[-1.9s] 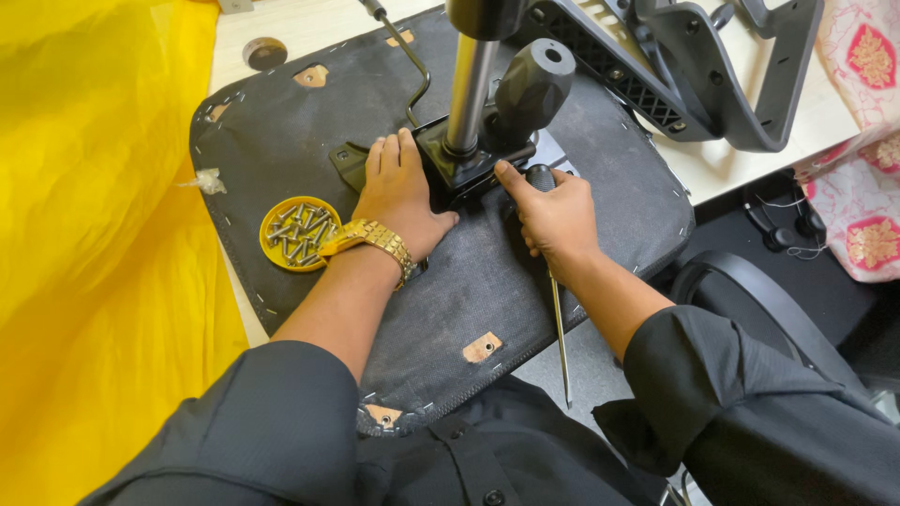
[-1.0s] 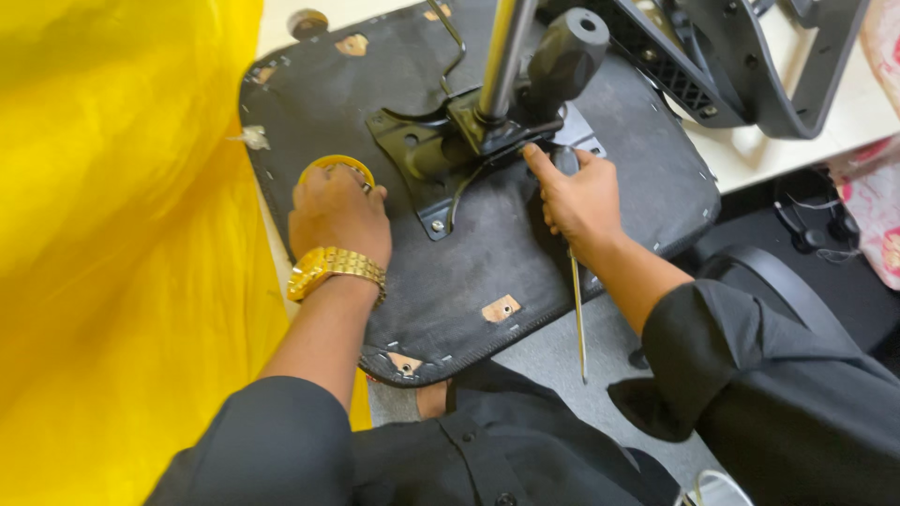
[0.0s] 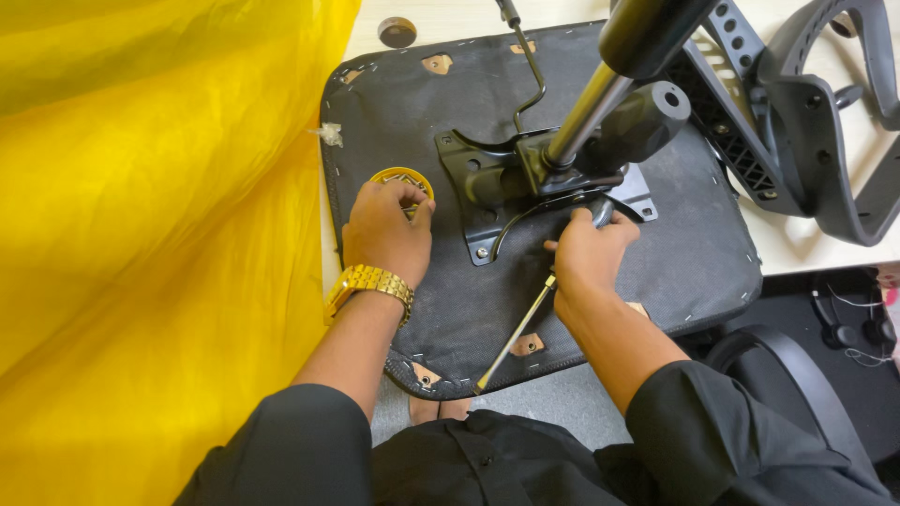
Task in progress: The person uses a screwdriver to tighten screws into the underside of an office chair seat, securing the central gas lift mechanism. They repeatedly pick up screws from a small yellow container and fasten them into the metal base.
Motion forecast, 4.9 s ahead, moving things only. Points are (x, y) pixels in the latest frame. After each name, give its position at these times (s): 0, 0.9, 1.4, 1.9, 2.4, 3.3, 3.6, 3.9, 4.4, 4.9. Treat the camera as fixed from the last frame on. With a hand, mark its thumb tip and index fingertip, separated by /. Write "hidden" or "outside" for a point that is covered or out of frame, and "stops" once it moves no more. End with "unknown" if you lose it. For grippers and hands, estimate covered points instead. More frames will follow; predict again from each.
black-handled screwdriver: (548, 285) (525, 278) stops
small silver screw: (413, 207) (485, 244) (470, 263) (470, 261) (478, 214) (452, 132) (453, 133) (447, 132) stops
left hand: (429, 206)/(422, 205) (483, 248)/(476, 242) (464, 262)/(461, 260) (458, 256)/(457, 260) (433, 261)/(444, 287) (433, 247)/(444, 282) (429, 243)/(441, 279) (423, 240)/(438, 276) stops
right hand: (580, 216)/(602, 218) (533, 245)/(543, 206) (464, 277)/(462, 247) (469, 271)/(468, 250) (478, 199)/(484, 187) (456, 123)/(457, 110) (454, 126)/(454, 116) (448, 116)/(445, 108) (445, 122)/(444, 119) (438, 123)/(444, 119)

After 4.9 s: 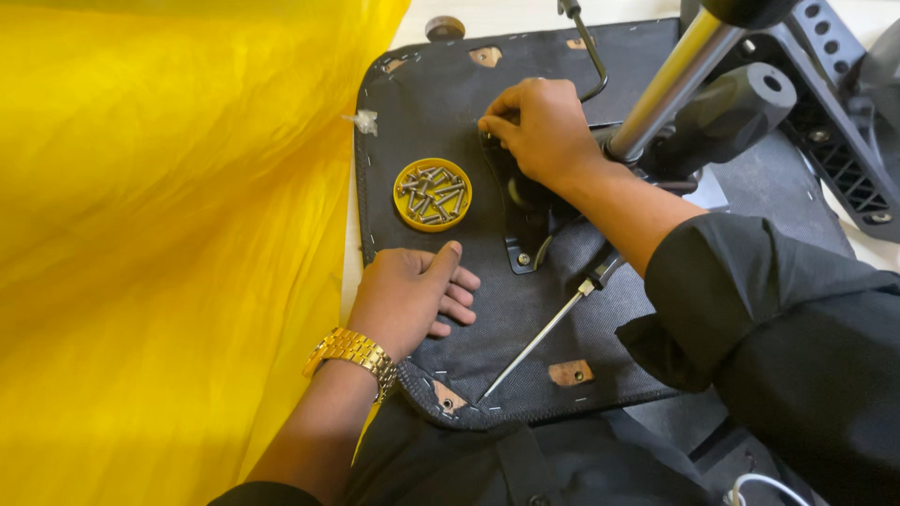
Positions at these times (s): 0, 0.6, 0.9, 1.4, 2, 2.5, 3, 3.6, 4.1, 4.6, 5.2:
left hand: (456, 245)/(468, 289) (459, 250)/(472, 292) (455, 251)/(467, 295) (456, 253)/(468, 296) (456, 251)/(469, 297) (453, 250)/(467, 296) (453, 249)/(467, 295) (450, 248)/(464, 294) (509, 284)/(490, 297) (508, 290)/(508, 213) (506, 273)/(499, 212)
right hand: (484, 123)/(490, 119) (480, 140)/(502, 124) (485, 131)/(495, 122) (489, 136)/(504, 133) (494, 148)/(508, 124) (497, 140)/(497, 132) (493, 133)/(501, 128) (491, 138)/(497, 118) (493, 133)/(490, 127) stops

